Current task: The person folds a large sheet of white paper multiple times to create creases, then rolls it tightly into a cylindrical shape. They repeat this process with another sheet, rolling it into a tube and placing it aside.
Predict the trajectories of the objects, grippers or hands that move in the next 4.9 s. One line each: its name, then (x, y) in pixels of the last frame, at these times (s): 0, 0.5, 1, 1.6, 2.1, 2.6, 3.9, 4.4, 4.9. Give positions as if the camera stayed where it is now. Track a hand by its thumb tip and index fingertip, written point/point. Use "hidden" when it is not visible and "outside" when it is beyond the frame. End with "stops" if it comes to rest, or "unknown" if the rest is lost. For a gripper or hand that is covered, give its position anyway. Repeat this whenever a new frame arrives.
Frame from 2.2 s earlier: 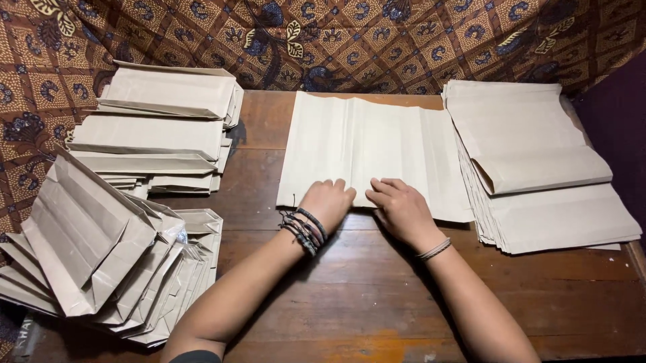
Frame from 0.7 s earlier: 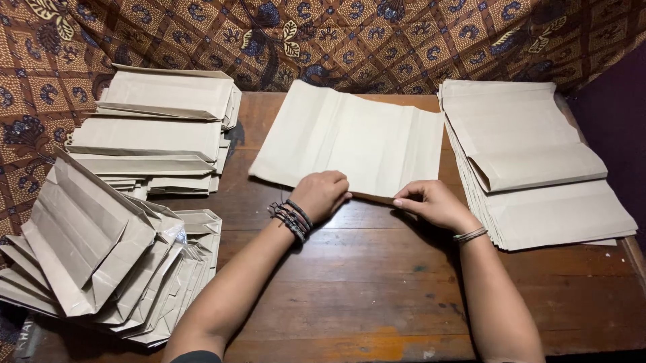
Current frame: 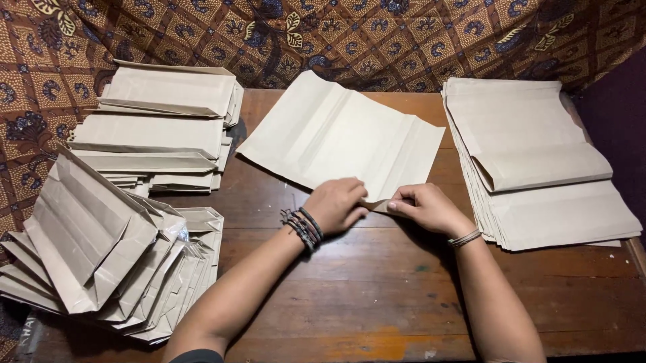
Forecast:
large creased off-white paper sheet: (343, 143) (346, 145) (346, 136) (397, 121) (367, 139) (367, 143) (363, 137) stops
left hand: (368, 211)/(363, 199) (372, 219)/(368, 212) (354, 182)/(351, 185) (278, 128)/(282, 126) (269, 109)/(271, 116) (314, 160)/(300, 136) (355, 213)/(355, 190) (345, 193)/(345, 191) (350, 193)/(348, 185)
right hand: (393, 208)/(392, 208) (392, 212)/(388, 214) (422, 170)/(415, 167) (428, 166)/(427, 166) (431, 157)/(429, 161) (425, 163)/(447, 144) (372, 202)/(371, 198) (380, 199)/(382, 198) (379, 190)/(388, 191)

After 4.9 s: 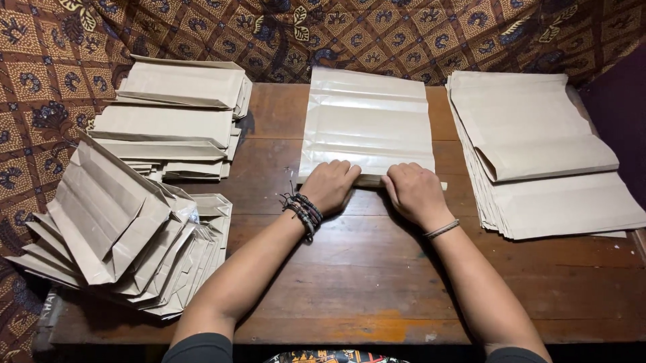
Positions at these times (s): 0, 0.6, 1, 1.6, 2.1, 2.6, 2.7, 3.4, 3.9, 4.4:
large creased off-white paper sheet: (368, 127) (370, 135) (360, 132) (365, 134) (365, 134) (358, 137) stops
left hand: (355, 181)/(354, 173) (351, 196)/(332, 182) (352, 191)/(342, 172) (358, 183)/(343, 178) (358, 185)/(340, 178) (356, 189)/(338, 184) (357, 188)/(338, 182) (353, 186)/(333, 177) (362, 197)/(343, 183) (365, 202)/(353, 184)
right hand: (384, 179)/(393, 180) (380, 194)/(398, 185) (375, 186)/(384, 183) (379, 183)/(390, 186) (379, 183)/(393, 186) (377, 189)/(391, 190) (377, 189)/(391, 190) (383, 186)/(398, 190) stops

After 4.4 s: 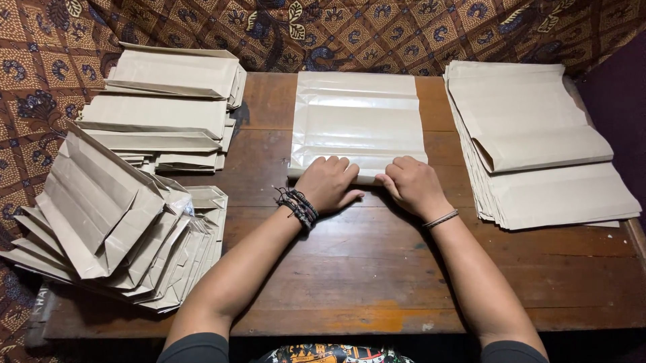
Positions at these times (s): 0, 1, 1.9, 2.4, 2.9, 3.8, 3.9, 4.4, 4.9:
large creased off-white paper sheet: (358, 129) (359, 128) (363, 134) (364, 139) (365, 139) (366, 154) (370, 154) (364, 152) (370, 149)
left hand: (363, 193)/(350, 175) (361, 177)/(348, 169) (358, 195)/(347, 175) (352, 198)/(342, 177) (359, 190)/(349, 173) (350, 207)/(345, 192) (349, 205)/(344, 190) (354, 207)/(341, 185) (353, 202)/(342, 176)
right hand: (380, 176)/(394, 181) (372, 179)/(378, 172) (368, 192)/(376, 176) (366, 202)/(381, 187) (369, 193)/(380, 180) (379, 211)/(384, 194) (375, 212)/(382, 198) (375, 205)/(382, 192) (377, 202)/(383, 187)

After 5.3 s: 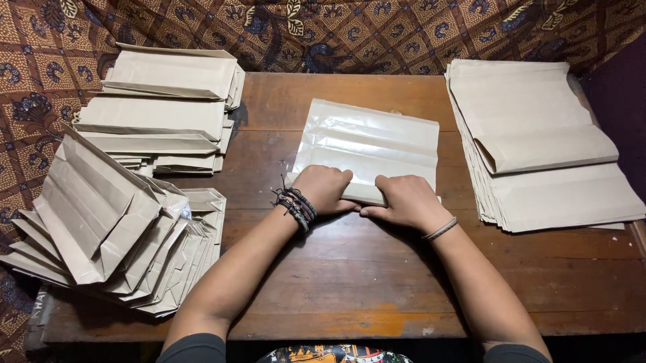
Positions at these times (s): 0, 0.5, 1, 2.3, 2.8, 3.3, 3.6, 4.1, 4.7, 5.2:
large creased off-white paper sheet: (367, 154) (375, 155) (365, 150) (368, 155) (377, 163) (371, 157) (374, 163) (377, 163) (374, 159) (371, 155)
left hand: (352, 208)/(340, 186) (361, 206)/(352, 180) (358, 200)/(338, 179) (356, 208)/(338, 184) (355, 209)/(339, 186) (352, 197)/(337, 178) (351, 206)/(340, 183) (355, 200)/(347, 178) (357, 192)/(350, 172) (359, 184)/(348, 169)
right hand: (368, 213)/(386, 197) (374, 211)/(386, 198) (366, 194)/(379, 189) (372, 204)/(383, 188) (369, 215)/(384, 194) (372, 199)/(378, 185) (367, 208)/(378, 189) (365, 205)/(380, 192) (369, 195)/(378, 181) (371, 181)/(378, 173)

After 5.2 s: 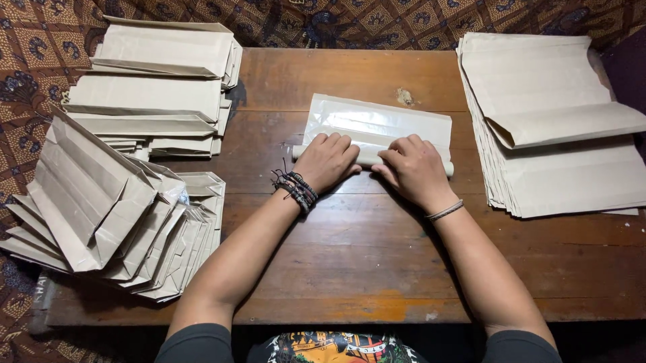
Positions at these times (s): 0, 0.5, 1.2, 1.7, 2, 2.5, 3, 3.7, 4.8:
large creased off-white paper sheet: (376, 137) (378, 137) (371, 141) (369, 144) (368, 144) (368, 147) (366, 158) (365, 164) (365, 165)
left hand: (363, 168)/(350, 152) (362, 162)/(358, 148) (358, 161)/(353, 147) (358, 165)/(357, 141) (353, 160)/(355, 133) (353, 158)/(354, 141) (362, 171)/(346, 152) (356, 180)/(342, 154) (340, 174)/(339, 160)
right hand: (375, 165)/(383, 156) (381, 157)/(386, 151) (379, 161)/(384, 145) (379, 160)/(380, 144) (377, 163)/(379, 136) (380, 160)/(381, 146) (369, 169)/(380, 154) (369, 178)/(382, 160) (388, 184)/(385, 163)

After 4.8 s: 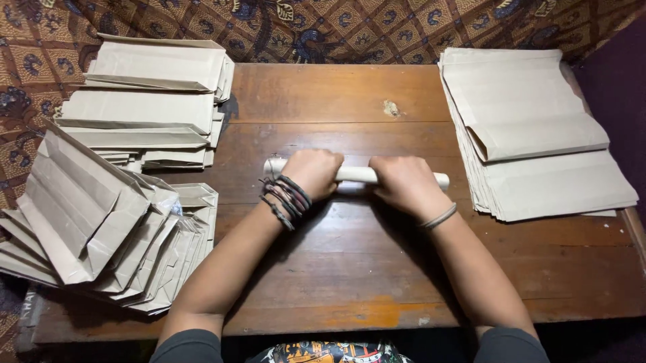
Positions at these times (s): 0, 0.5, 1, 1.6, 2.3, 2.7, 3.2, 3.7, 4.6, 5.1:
large creased off-white paper sheet: (356, 174) (354, 139) (310, 68) (273, 49) (274, 46) (257, 44) (268, 46) (266, 45) (241, 53) (250, 52)
left hand: (332, 184)/(331, 171) (327, 142)/(329, 135) (334, 63)/(332, 81) (299, 50)/(310, 67) (300, 41)/(303, 65) (278, 43)/(293, 65) (301, 38)/(302, 72) (307, 40)/(303, 67) (256, 33)/(269, 57) (262, 38)/(280, 66)
right hand: (379, 194)/(375, 172) (377, 156)/(380, 137) (434, 97)/(453, 67) (427, 88)/(407, 66) (318, 159)/(328, 154) (331, 153)/(319, 119) (317, 165)/(345, 159) (329, 161)/(337, 154) (316, 170)/(330, 162) (343, 158)/(319, 124)

